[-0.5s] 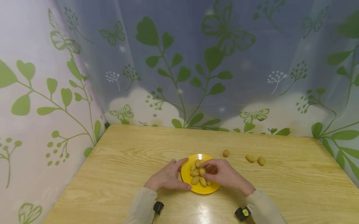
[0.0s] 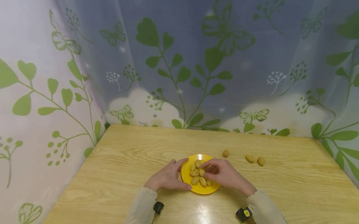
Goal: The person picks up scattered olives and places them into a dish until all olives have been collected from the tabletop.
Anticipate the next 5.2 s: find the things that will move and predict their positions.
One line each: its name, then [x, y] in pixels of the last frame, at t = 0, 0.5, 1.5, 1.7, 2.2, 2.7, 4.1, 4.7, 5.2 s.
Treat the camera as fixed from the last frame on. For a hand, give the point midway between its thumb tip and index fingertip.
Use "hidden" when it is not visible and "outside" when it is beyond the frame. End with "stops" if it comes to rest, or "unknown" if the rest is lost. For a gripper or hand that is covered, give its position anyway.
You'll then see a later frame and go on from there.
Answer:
round brownish olive: [226, 153] [226, 153] [226, 153] [226, 153] [226, 154] [226, 154] [226, 157] [226, 159] [224, 163]
right hand: [201, 169] [205, 167] [218, 158] [221, 157] [222, 156] [222, 153] [223, 156] [224, 158] [222, 162]

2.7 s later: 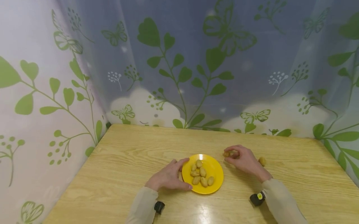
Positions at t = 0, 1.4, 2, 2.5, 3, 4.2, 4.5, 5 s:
round brownish olive: [227, 154] [227, 157] [227, 159] [225, 163] [222, 166] [210, 172] stops
right hand: [223, 153] [224, 156] [225, 158] [223, 162] [219, 164] [208, 170] stops

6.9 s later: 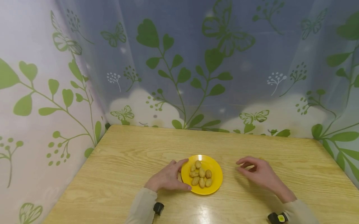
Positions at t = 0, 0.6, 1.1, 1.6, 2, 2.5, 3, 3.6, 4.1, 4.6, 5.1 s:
oval yellow-green olive: [261, 162] [261, 162] [261, 162] [261, 162] [262, 162] [262, 162] [262, 162] [262, 165] [258, 166] [253, 168] [247, 169]
right hand: [234, 163] [247, 165] [254, 164] [258, 159] [258, 159] [257, 159] [257, 160] [258, 162] [254, 163] [250, 165] [244, 167]

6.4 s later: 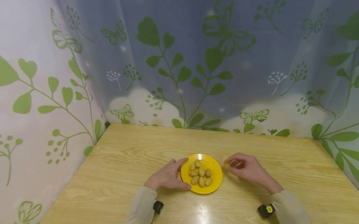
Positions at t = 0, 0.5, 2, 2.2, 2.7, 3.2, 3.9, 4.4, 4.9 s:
oval yellow-green olive: [227, 165] [218, 163] [204, 163] stops
right hand: [224, 163] [216, 162] [202, 162] [201, 162] [202, 161] [208, 159] [219, 160] [229, 159] [236, 158]

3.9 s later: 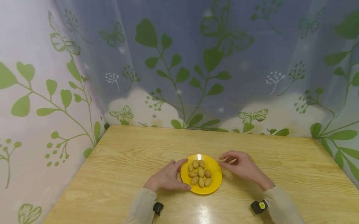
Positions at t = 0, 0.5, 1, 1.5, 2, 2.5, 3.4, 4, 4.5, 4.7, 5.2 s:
long yellow-green olive: [249, 159] [249, 159] [249, 159] [249, 159] [248, 158] [248, 158] [248, 159] [248, 159] [248, 160] [246, 161] [239, 162]
right hand: [218, 160] [229, 159] [236, 158] [240, 157] [243, 157] [245, 156] [245, 157] [244, 157] [244, 158] [243, 158] [237, 158]

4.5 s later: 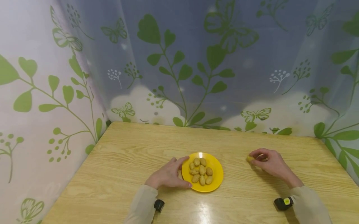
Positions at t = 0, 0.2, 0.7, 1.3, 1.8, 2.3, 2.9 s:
long yellow-green olive: [250, 159] [248, 160] [241, 161] [232, 162] [224, 163] [220, 165] hidden
right hand: [246, 157] [244, 157] [238, 157] [231, 160] [223, 161] [219, 162] unknown

